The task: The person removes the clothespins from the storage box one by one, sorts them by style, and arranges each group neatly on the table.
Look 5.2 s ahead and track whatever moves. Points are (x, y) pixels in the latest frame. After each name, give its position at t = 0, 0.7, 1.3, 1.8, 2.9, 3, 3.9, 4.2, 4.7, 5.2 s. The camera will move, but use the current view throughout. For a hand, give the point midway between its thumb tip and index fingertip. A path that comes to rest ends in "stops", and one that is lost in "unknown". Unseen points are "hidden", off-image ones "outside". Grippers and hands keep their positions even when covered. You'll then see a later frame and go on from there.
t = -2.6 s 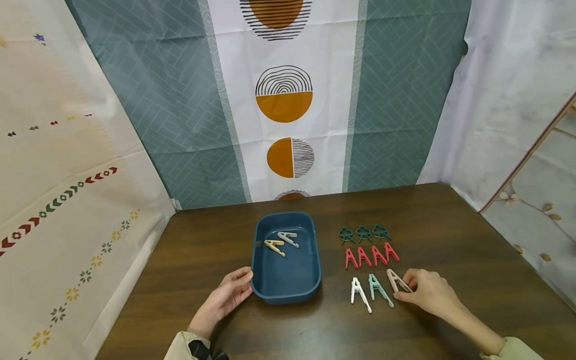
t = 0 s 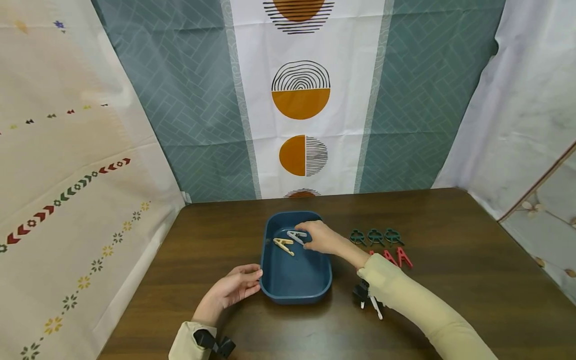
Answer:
light gray clothespin: (296, 236) (294, 235) (293, 250) (294, 249) (295, 250) (294, 248) (321, 249) (334, 248) (354, 251) (379, 255)
right hand: (296, 238) (291, 238) (292, 251) (290, 252) (291, 253) (291, 251) (317, 253) (330, 252) (351, 256) (378, 258)

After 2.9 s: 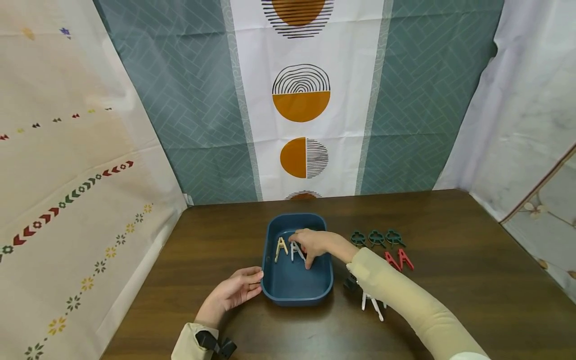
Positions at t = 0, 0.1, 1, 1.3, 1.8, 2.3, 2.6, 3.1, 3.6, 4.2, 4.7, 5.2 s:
light gray clothespin: (296, 251) (295, 250) (321, 250) (334, 249) (354, 253) (380, 256) (395, 259) (411, 263) (431, 277) (429, 287) stops
right hand: (292, 254) (292, 253) (318, 254) (330, 254) (351, 257) (378, 260) (392, 262) (408, 267) (428, 282) (427, 291) (423, 285) (386, 258)

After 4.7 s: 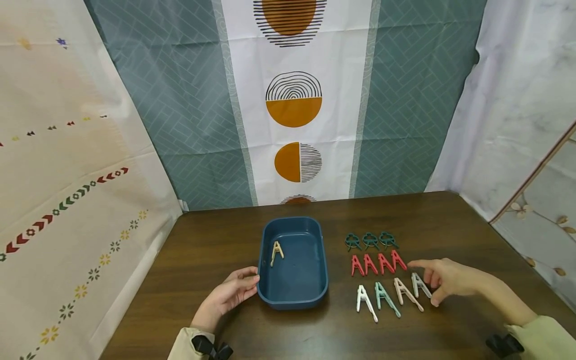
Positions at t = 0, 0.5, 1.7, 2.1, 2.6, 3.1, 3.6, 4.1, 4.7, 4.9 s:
yellow clothespin: (276, 252) (276, 252) (276, 252) (276, 252) (276, 252) (284, 247) (287, 245) (286, 255) stops
right hand: (416, 284) (378, 258) (305, 244) (293, 247) (276, 255) (287, 258) (293, 254) (285, 253) (283, 260) (282, 260)

